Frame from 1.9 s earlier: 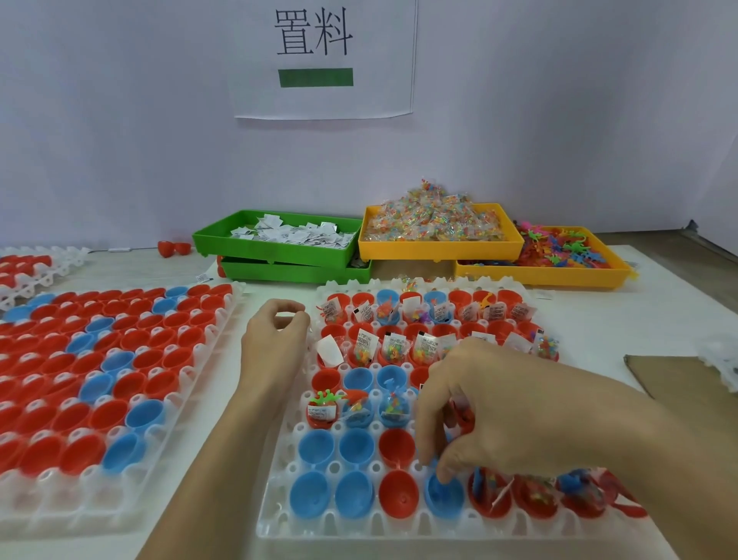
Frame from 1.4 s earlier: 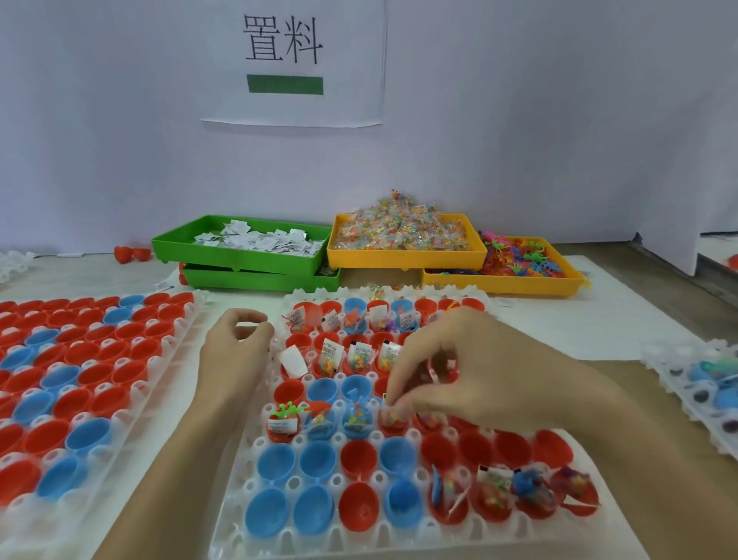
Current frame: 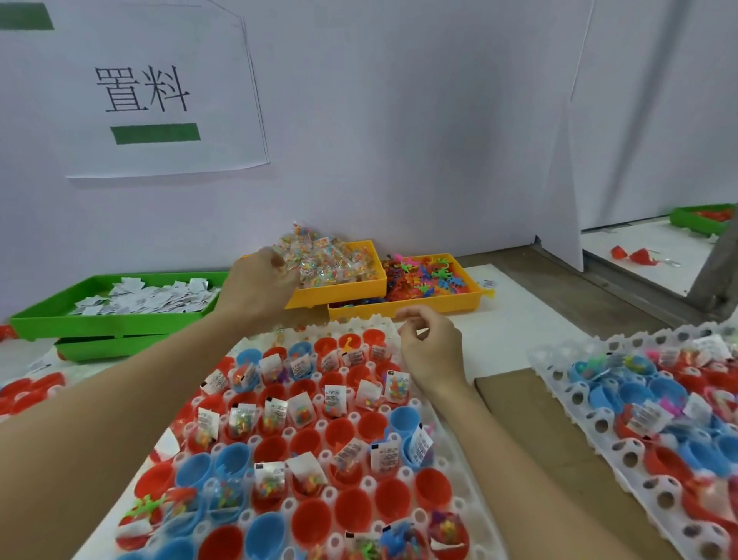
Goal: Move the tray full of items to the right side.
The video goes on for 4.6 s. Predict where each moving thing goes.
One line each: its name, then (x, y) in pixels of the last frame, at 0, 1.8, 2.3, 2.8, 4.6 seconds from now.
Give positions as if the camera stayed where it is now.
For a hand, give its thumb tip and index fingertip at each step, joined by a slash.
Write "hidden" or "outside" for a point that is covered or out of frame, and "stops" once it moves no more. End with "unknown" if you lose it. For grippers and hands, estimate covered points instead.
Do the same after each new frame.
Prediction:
clear packet of colorful candy: hidden (249, 280) (249, 373) (254, 393) hidden
left hand: (293, 265)/(281, 262) (245, 278)/(247, 270) (234, 367)/(248, 357) (254, 375)/(264, 362) unknown
right hand: (408, 322)/(394, 314) (416, 313)/(411, 296) (298, 331)/(280, 343) (254, 362)/(243, 380) unknown

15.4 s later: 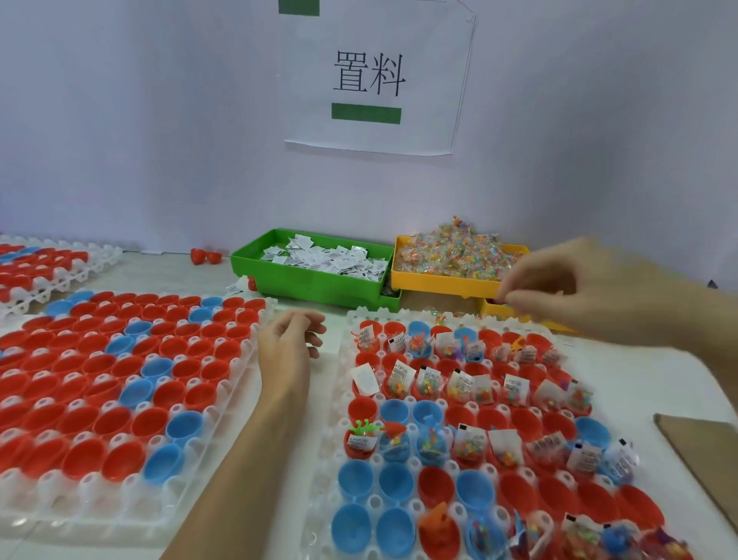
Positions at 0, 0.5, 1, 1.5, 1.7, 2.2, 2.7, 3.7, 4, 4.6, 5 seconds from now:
clear packet of colorful candy: hidden hidden hidden (502, 265) (517, 279) (534, 344) (468, 388) (410, 492) (420, 500) (415, 506) (415, 515)
left hand: (304, 325)/(324, 321) (302, 329)/(323, 324) (306, 330)/(326, 326) (306, 328)/(327, 323) (307, 328)/(328, 323) (349, 313)/(372, 315) (476, 383)/(491, 366) (457, 499)/(456, 494) (462, 508)/(463, 499) (460, 515)/(477, 480) (418, 444)/(434, 449)
right hand: (501, 305)/(496, 314) (571, 294)/(561, 285) (497, 261)/(500, 260) (498, 252)/(507, 255) (517, 272)/(519, 267) (531, 330)/(535, 327) (472, 376)/(468, 370) (521, 323)/(509, 322) (523, 323)/(509, 322) (530, 322)/(518, 322) (552, 320)/(542, 317)

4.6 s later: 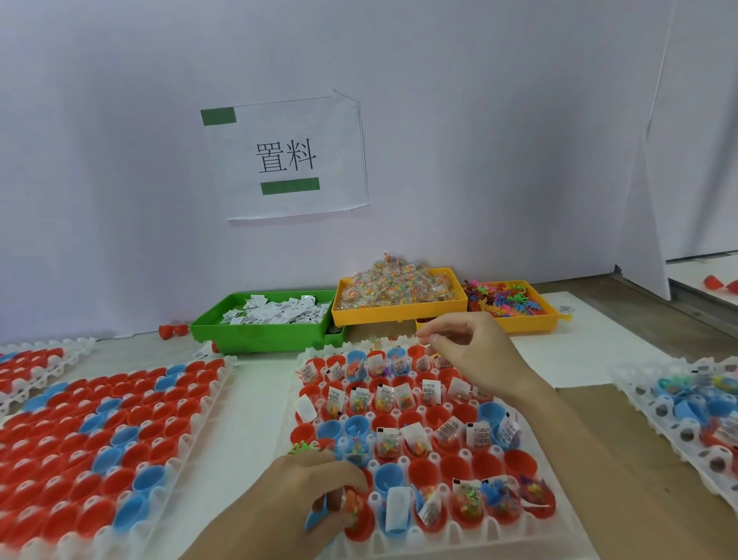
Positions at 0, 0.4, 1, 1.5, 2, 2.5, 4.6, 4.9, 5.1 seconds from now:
white printed paper slip: hidden hidden hidden hidden hidden (291, 301) hidden (357, 513) (357, 513)
left hand: (371, 498)/(389, 469) (331, 447)/(338, 447) (292, 313)/(297, 323) (284, 313)/(295, 316) (287, 297)/(291, 297) (294, 297)/(296, 295) unknown
right hand: (427, 332)/(415, 334) (450, 327)/(437, 326) (507, 336)/(494, 330) (503, 338)/(488, 332) stops

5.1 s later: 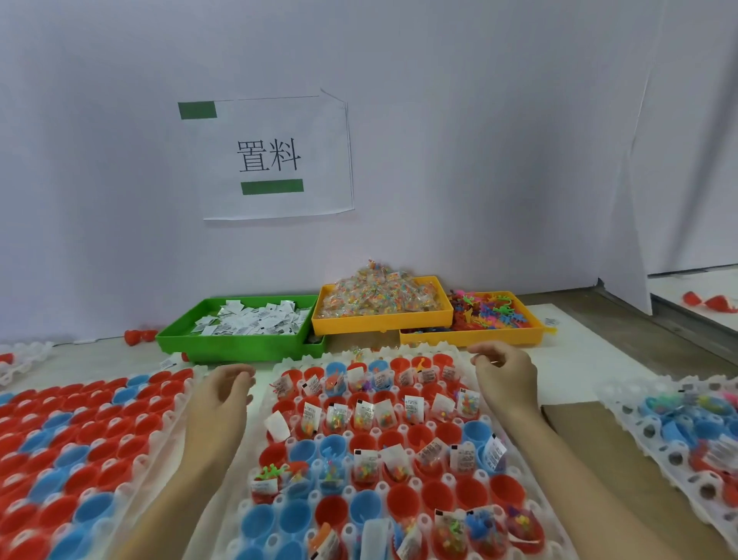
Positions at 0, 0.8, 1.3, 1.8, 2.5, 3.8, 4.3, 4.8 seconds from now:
small dark blue plastic toy: hidden hidden hidden hidden (357, 348) (294, 499) (295, 526) (297, 554)
left hand: (250, 374)/(262, 367) (228, 389)/(245, 380) (228, 387)/(246, 379) (228, 388)/(246, 380) (262, 362)/(278, 361) (234, 358)/(256, 364) (244, 367)/(264, 369) (244, 374)/(264, 372)
right hand: (479, 355)/(465, 347) (486, 310)/(474, 308) (434, 297)/(429, 293) (440, 284)/(442, 279) (361, 343)/(355, 317) (274, 487)/(252, 509) unknown

